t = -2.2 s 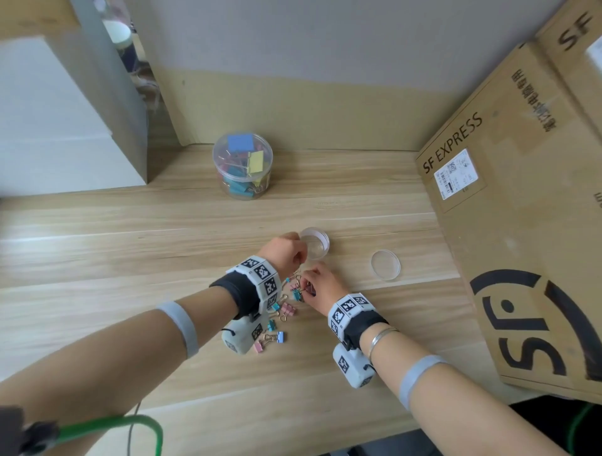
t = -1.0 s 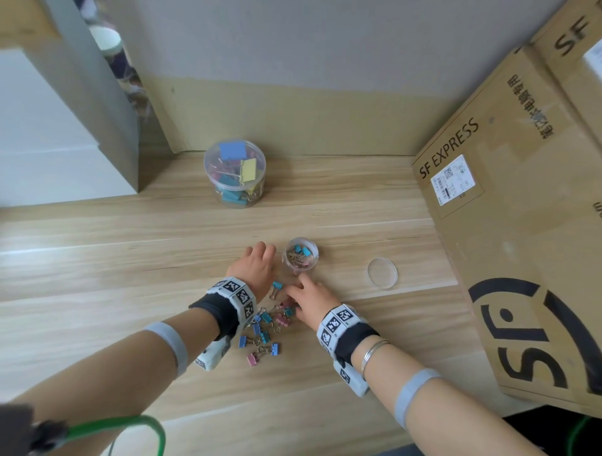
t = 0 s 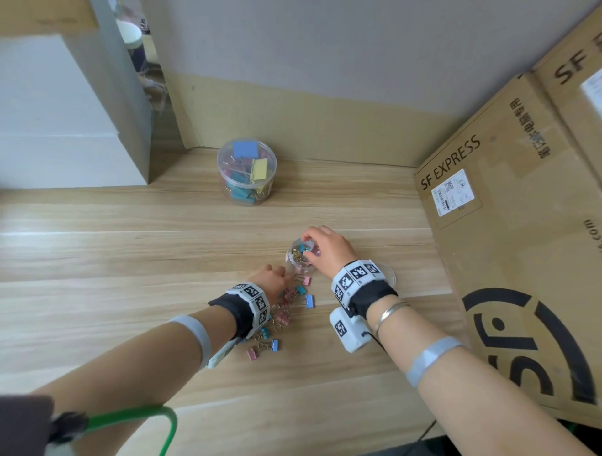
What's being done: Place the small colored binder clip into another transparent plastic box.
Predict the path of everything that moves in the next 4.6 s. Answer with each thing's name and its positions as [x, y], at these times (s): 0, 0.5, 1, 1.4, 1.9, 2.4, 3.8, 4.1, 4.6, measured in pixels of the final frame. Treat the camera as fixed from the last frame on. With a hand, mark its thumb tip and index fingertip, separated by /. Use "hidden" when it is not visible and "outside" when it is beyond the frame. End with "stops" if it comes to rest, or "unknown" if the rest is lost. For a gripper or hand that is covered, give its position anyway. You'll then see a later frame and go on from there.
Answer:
bunch of small colored binder clips: [283, 314] [283, 314] [283, 314] [283, 314] [283, 314] [283, 314] [263, 331] [265, 313] [270, 302]
left hand: [276, 290]/[290, 275] [297, 250]/[301, 252] [276, 255]/[280, 251] [275, 315]/[274, 287] [266, 299]/[274, 292] [275, 290]/[279, 284] [260, 336]/[266, 295] [261, 320]/[263, 288] [264, 306]/[266, 286]
right hand: [306, 252]/[304, 242] [313, 291]/[311, 288] [285, 326]/[281, 283] [294, 310]/[285, 297] [298, 294]/[299, 291] [305, 253]/[299, 242] [271, 360]/[262, 300] [269, 326]/[268, 290] [280, 310]/[271, 293]

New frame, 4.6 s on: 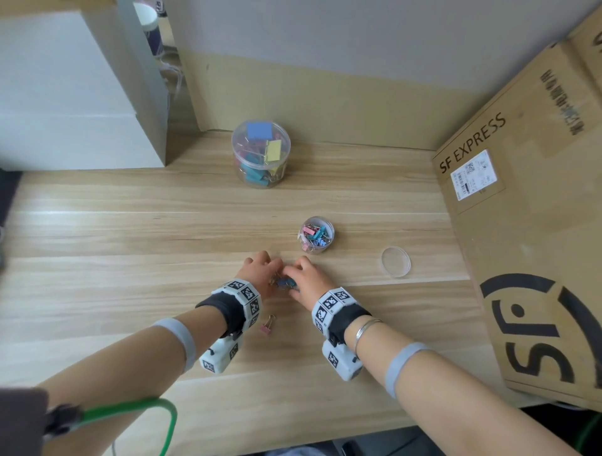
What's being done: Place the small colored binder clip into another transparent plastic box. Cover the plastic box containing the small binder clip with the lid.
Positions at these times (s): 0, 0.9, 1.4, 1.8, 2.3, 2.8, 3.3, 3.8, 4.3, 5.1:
round transparent lid: [395, 261] [395, 261] [395, 261] [395, 261] [395, 261] [395, 261] [395, 261] [395, 261] [392, 259] [318, 231]
bunch of small colored binder clips: [283, 281] [284, 272] [300, 234] [322, 234] [317, 233] [317, 233] [317, 233] hidden hidden hidden
small pink binder clip: [267, 329] [267, 329] [267, 329] [267, 329] [267, 329] [267, 329] [290, 281] [313, 233] hidden hidden
left hand: [277, 286]/[279, 267] [281, 274]/[278, 267] [301, 237]/[300, 234] [317, 233]/[317, 221] [291, 270]/[292, 267] [269, 262]/[273, 260] [260, 262]/[267, 260] [294, 258]/[294, 226] [318, 257]/[308, 218] [317, 256]/[311, 221]
right hand: [293, 291]/[285, 274] [317, 273]/[308, 271] [325, 219]/[321, 217] [330, 260]/[326, 258] [315, 277]/[306, 267] [289, 278]/[289, 268] [275, 314]/[270, 311] [312, 234]/[315, 220] [378, 276]/[390, 248] [315, 254]/[309, 217]

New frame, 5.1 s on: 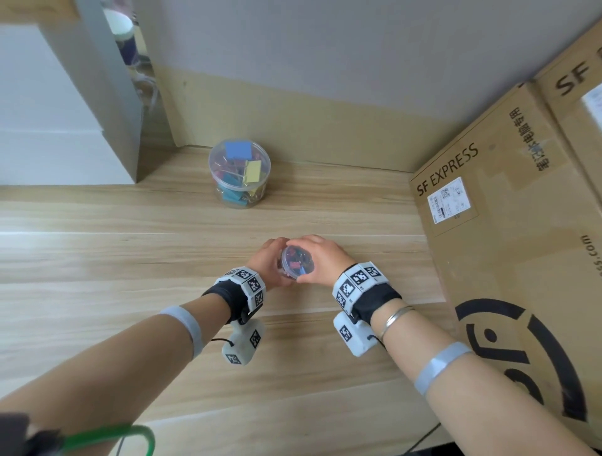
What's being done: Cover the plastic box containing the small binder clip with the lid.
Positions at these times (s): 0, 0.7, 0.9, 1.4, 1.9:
small transparent plastic box: [295, 262] [292, 263] [292, 256] [302, 208] [292, 180]
round transparent lid: [297, 260] [295, 261] [295, 253] [307, 203] [294, 175]
left hand: [296, 281]/[291, 244] [291, 285]/[286, 247] [294, 282]/[288, 245] [285, 233]/[281, 201] [276, 212]/[277, 202]
right hand: [294, 280]/[288, 241] [292, 279]/[286, 242] [285, 271]/[299, 240] [296, 221]/[308, 189] [286, 196]/[293, 172]

